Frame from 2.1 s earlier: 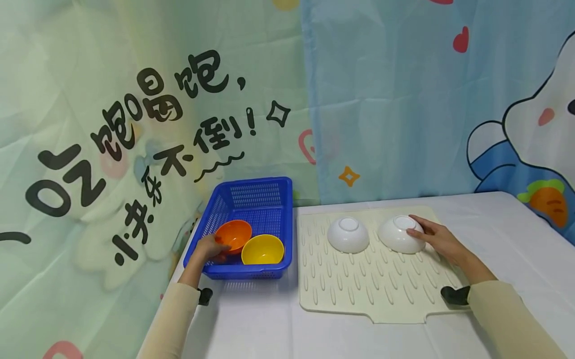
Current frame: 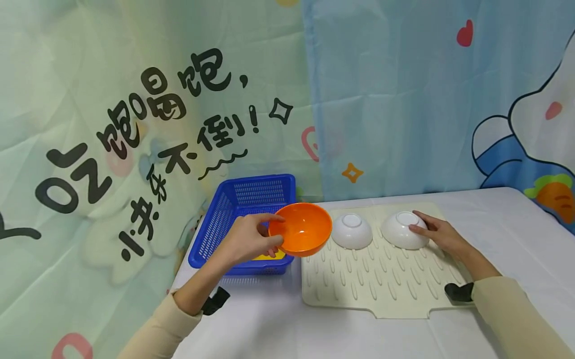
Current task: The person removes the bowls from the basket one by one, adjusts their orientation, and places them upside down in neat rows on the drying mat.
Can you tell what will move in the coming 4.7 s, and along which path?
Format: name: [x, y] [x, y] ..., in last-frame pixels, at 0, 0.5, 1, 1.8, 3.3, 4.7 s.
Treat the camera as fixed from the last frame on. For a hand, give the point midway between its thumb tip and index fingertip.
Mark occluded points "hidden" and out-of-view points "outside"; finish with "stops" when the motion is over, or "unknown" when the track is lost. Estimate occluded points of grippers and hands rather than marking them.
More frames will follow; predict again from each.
orange bowl: [301, 229] [331, 258] [336, 259] [351, 266] [365, 256] [356, 263]
left hand: [303, 227] [325, 249] [330, 250] [340, 254] [344, 243] [355, 269]
right hand: [422, 215] [424, 212] [431, 192] [389, 288] [398, 258] [389, 241]

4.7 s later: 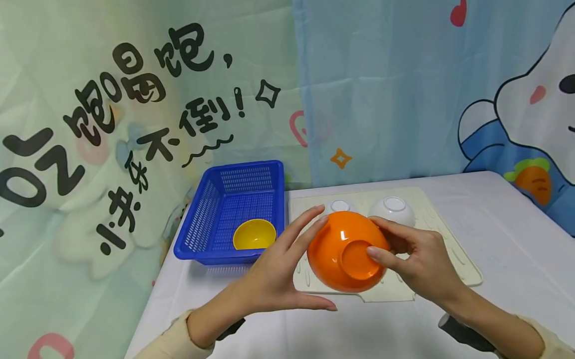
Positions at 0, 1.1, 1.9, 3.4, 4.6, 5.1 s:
orange bowl: [348, 251] [348, 283] [346, 281] [350, 251] [347, 266] [349, 266]
left hand: [347, 258] [355, 274] [354, 271] [361, 244] [358, 256] [359, 257]
right hand: [380, 229] [367, 245] [373, 244] [372, 236] [366, 249] [368, 251]

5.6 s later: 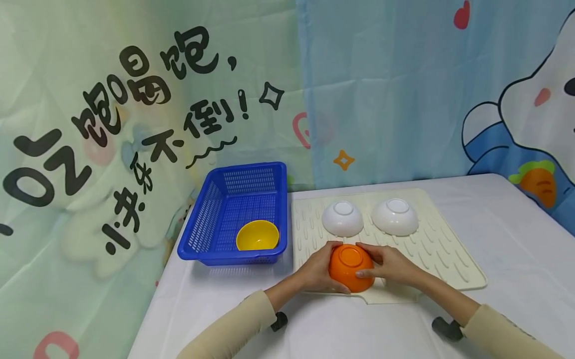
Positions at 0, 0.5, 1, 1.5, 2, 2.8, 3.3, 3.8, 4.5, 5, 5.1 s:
yellow bowl: [258, 236] [258, 236] [258, 236] [258, 236] [258, 236] [257, 235] [251, 224] [261, 220] [314, 264] [332, 280] [333, 280]
left hand: [361, 259] [362, 259] [352, 253] [273, 200] [270, 233] [268, 232] [262, 221] [269, 219] [311, 249] [326, 260] [327, 260]

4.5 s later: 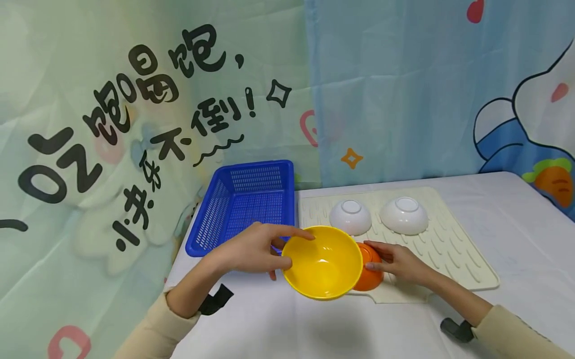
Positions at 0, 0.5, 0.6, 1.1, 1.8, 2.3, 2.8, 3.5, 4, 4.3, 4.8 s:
yellow bowl: [323, 262] [341, 279] [342, 279] [341, 274] [342, 275] [342, 277] [345, 275] [355, 266] [361, 254] [359, 252] [353, 264]
left hand: [319, 247] [335, 259] [335, 258] [335, 254] [337, 255] [337, 256] [337, 253] [333, 236] [334, 230] [337, 241] [347, 257]
right hand: [378, 248] [380, 246] [381, 246] [399, 225] [382, 292] [384, 290] [387, 288] [390, 265] [399, 249] [397, 242] [385, 242]

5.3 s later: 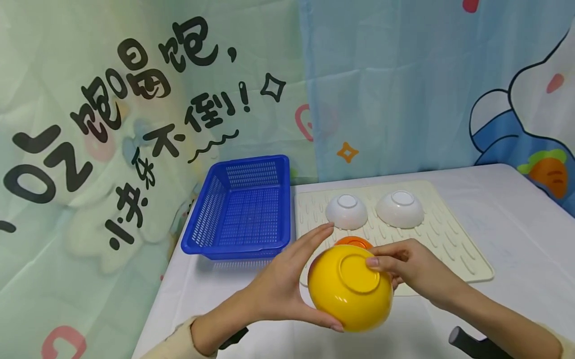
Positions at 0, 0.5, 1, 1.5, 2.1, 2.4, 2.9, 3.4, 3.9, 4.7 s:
yellow bowl: [350, 287] [354, 297] [361, 298] [364, 290] [370, 287] [404, 265] [435, 250] [431, 256] [427, 259] [425, 259]
left hand: [351, 269] [360, 285] [368, 287] [372, 279] [379, 276] [411, 257] [441, 242] [438, 248] [434, 252] [431, 252]
right hand: [376, 249] [375, 257] [385, 256] [392, 262] [393, 260] [428, 242] [451, 231] [445, 238] [441, 242] [439, 242]

